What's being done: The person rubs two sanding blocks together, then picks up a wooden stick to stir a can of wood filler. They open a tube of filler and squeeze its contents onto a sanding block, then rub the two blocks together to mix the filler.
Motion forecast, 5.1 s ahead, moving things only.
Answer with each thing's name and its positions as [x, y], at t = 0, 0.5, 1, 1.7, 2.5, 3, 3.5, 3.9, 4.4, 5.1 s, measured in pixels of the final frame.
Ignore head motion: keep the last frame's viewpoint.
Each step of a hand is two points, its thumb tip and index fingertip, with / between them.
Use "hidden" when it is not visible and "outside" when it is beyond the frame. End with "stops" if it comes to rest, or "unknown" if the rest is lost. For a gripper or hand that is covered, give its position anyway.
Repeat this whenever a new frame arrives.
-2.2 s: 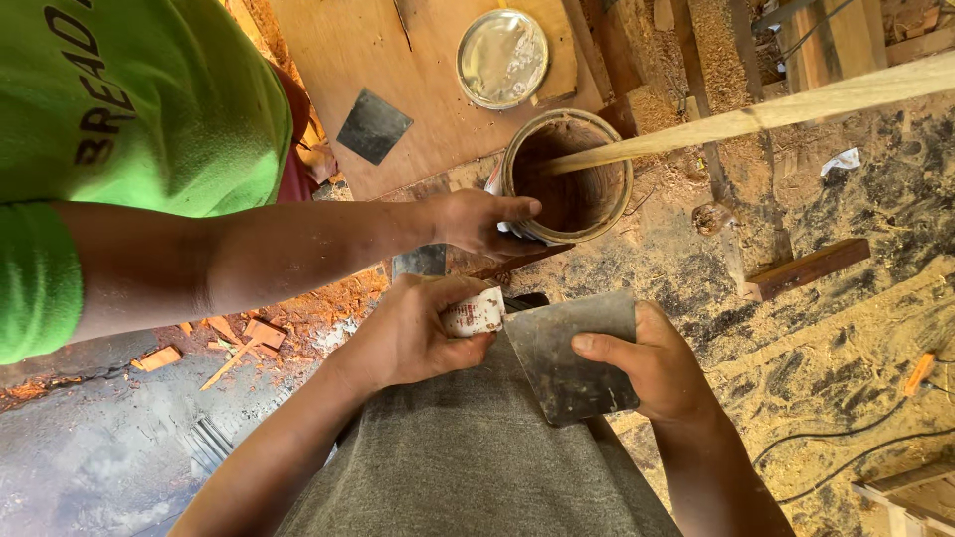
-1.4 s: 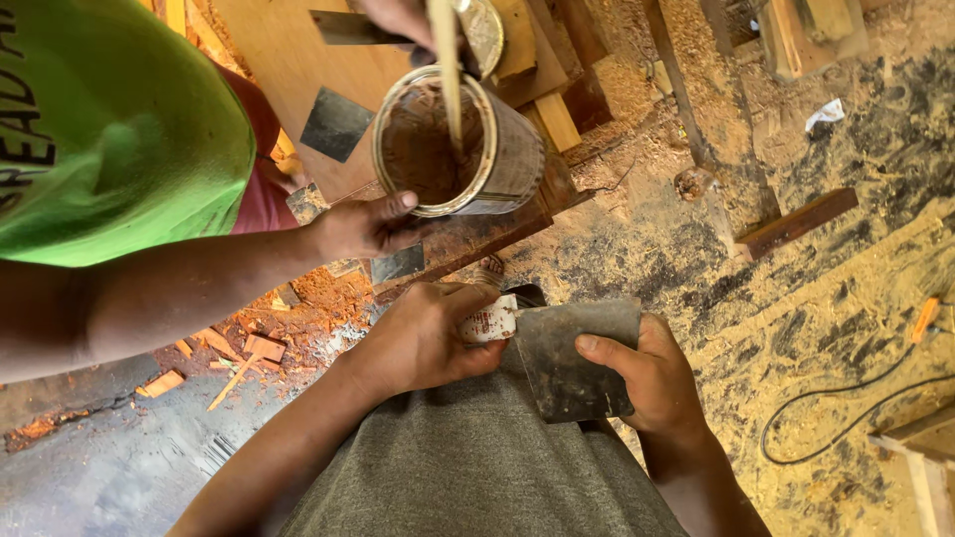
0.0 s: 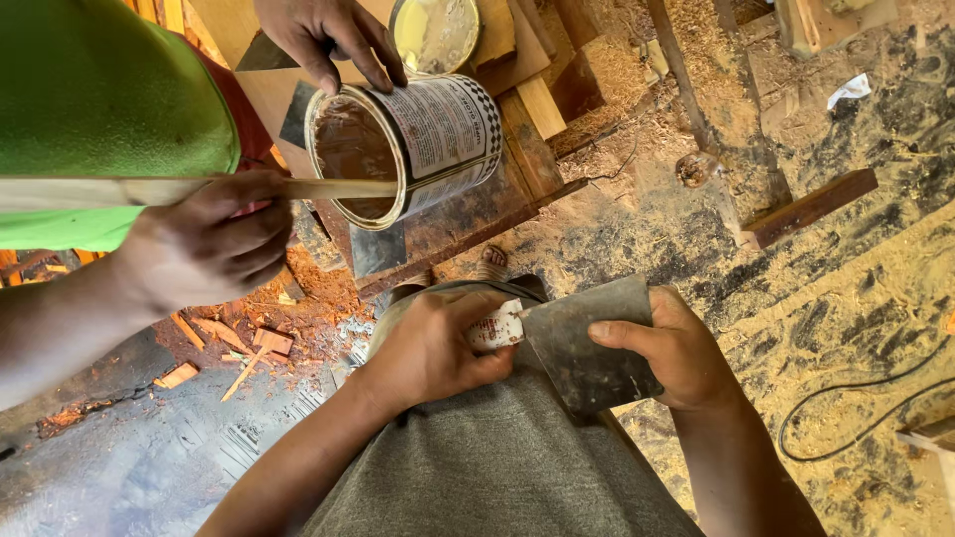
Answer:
dark square metal scraper: [592, 346] [620, 339] [558, 231] [522, 231] stops
small white filler tube: [497, 327] [490, 332] [425, 265] [434, 240] [577, 467] [409, 528] [399, 528] [420, 481] [426, 467] [415, 468]
left hand: [505, 344]/[505, 303] [507, 359]/[507, 311] [446, 279]/[450, 280] [466, 275]/[464, 260] [511, 324]/[516, 309] [472, 320]/[469, 320] [463, 313]/[466, 323] [459, 308]/[466, 327] [458, 305]/[473, 317] [456, 300]/[477, 302]
right hand: [600, 332]/[586, 316] [631, 322]/[617, 302] [554, 223]/[562, 215] [487, 257]/[490, 228] [521, 328]/[520, 305] [484, 309]/[483, 298] [491, 297]/[488, 287] [505, 280]/[495, 279] [511, 277]/[495, 278] [517, 272]/[496, 281]

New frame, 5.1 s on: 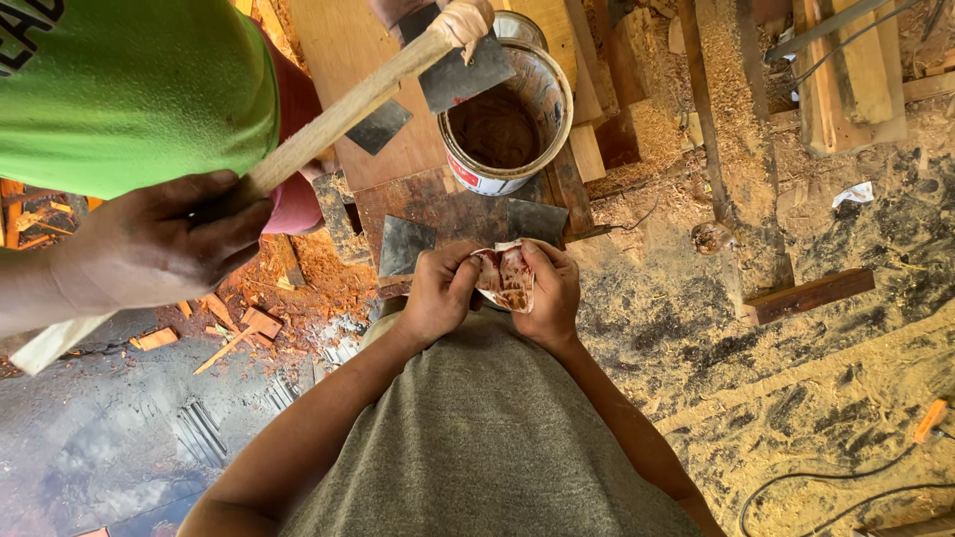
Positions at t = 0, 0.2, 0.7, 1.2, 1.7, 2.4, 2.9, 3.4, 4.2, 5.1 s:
dark square metal scraper: [536, 222] [536, 222] [536, 222] [536, 222] [536, 222] [536, 222] [583, 216] [547, 232] [466, 238] [429, 240]
dark square metal scraper: [406, 246] [406, 246] [406, 246] [406, 246] [406, 246] [433, 271] [449, 270] [463, 286] [420, 299] [413, 314]
small white filler tube: [504, 276] [506, 275] [465, 252] [422, 203] [351, 146] stops
left hand: [475, 255]/[493, 262] [477, 253]/[492, 262] [445, 237]/[453, 245] [419, 193]/[430, 204] [397, 211]/[391, 214] [424, 280]/[403, 281] [424, 264]/[429, 259] [461, 299]/[462, 280] [412, 261]/[427, 272] [411, 280]/[433, 270]
right hand: [533, 243]/[511, 249] [537, 240]/[515, 246] [480, 226]/[474, 223] [446, 208]/[454, 197] [476, 253]/[483, 251] [463, 290]/[471, 266] [576, 233]/[587, 247] [571, 225]/[571, 214] [456, 224]/[468, 197] [424, 233]/[428, 201]

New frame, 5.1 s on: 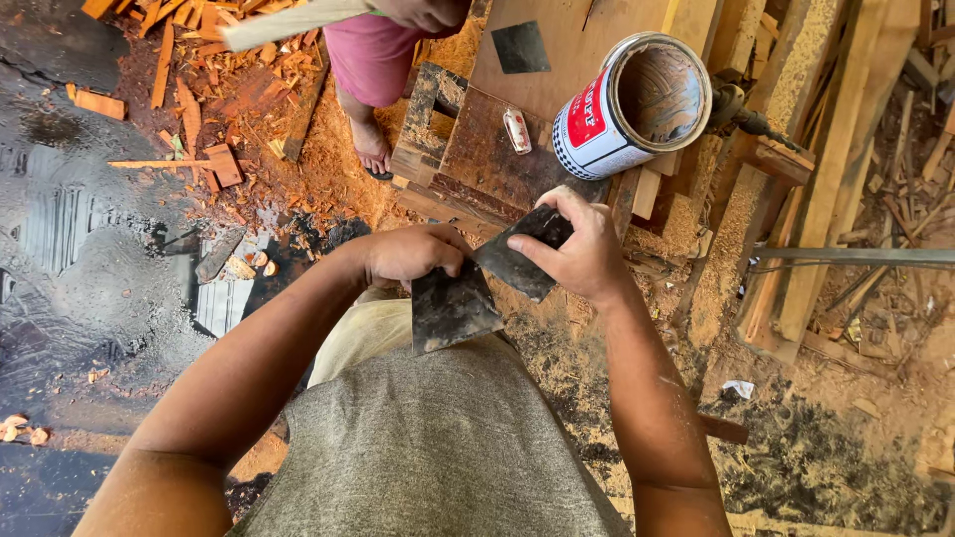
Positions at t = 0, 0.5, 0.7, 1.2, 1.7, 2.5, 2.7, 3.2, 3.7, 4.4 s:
dark square metal scraper: [525, 252] [509, 274] [514, 269] [510, 286] [511, 285] [591, 270] [572, 273] [537, 308] [573, 256] [559, 260]
dark square metal scraper: [452, 306] [447, 307] [447, 310] [443, 307] [447, 292] [507, 274] [503, 275] [508, 234] [500, 276] [501, 277]
left hand: [453, 271]/[470, 272] [454, 275]/[471, 282] [452, 275]/[465, 289] [452, 279]/[465, 288] [455, 256]/[467, 267] [501, 238]/[508, 241] [502, 242]/[508, 251] [490, 203]/[503, 211] [503, 221]/[502, 234] [506, 223]/[509, 234]
right hand: [514, 241]/[537, 217] [501, 265]/[518, 245] [504, 262]/[519, 243] [503, 276]/[525, 259] [507, 271]/[531, 254] [590, 250]/[616, 239] [568, 258]/[595, 249] [540, 285]/[561, 276] [566, 240]/[594, 235] [561, 243]/[585, 236]

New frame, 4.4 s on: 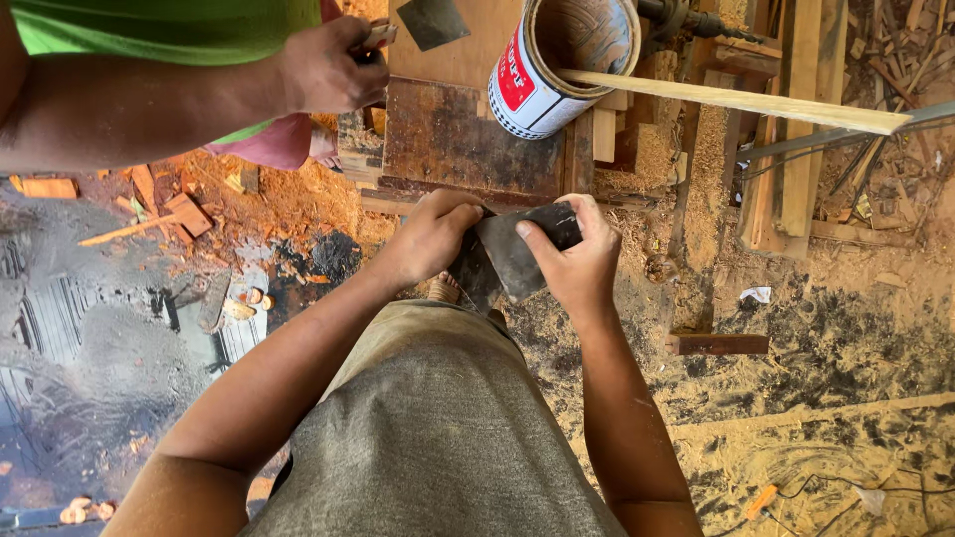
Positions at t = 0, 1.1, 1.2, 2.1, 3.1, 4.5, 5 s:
dark square metal scraper: [527, 246] [542, 284] [584, 262] [522, 292] [559, 228] [538, 246] [563, 209]
dark square metal scraper: [475, 268] [477, 216] [476, 224] [475, 251] [487, 263] [465, 257] [475, 243]
left hand: [471, 210]/[479, 219] [449, 176]/[461, 195] [454, 175]/[465, 189] [478, 208]/[486, 220] [520, 227]/[528, 267] [498, 206]/[524, 236] [518, 217]/[516, 259]
right hand: [531, 222]/[555, 211] [533, 264]/[553, 250] [575, 241]/[597, 229] [536, 255]/[555, 234] [569, 206]/[596, 201] [537, 226]/[560, 219] [571, 184]/[595, 180]

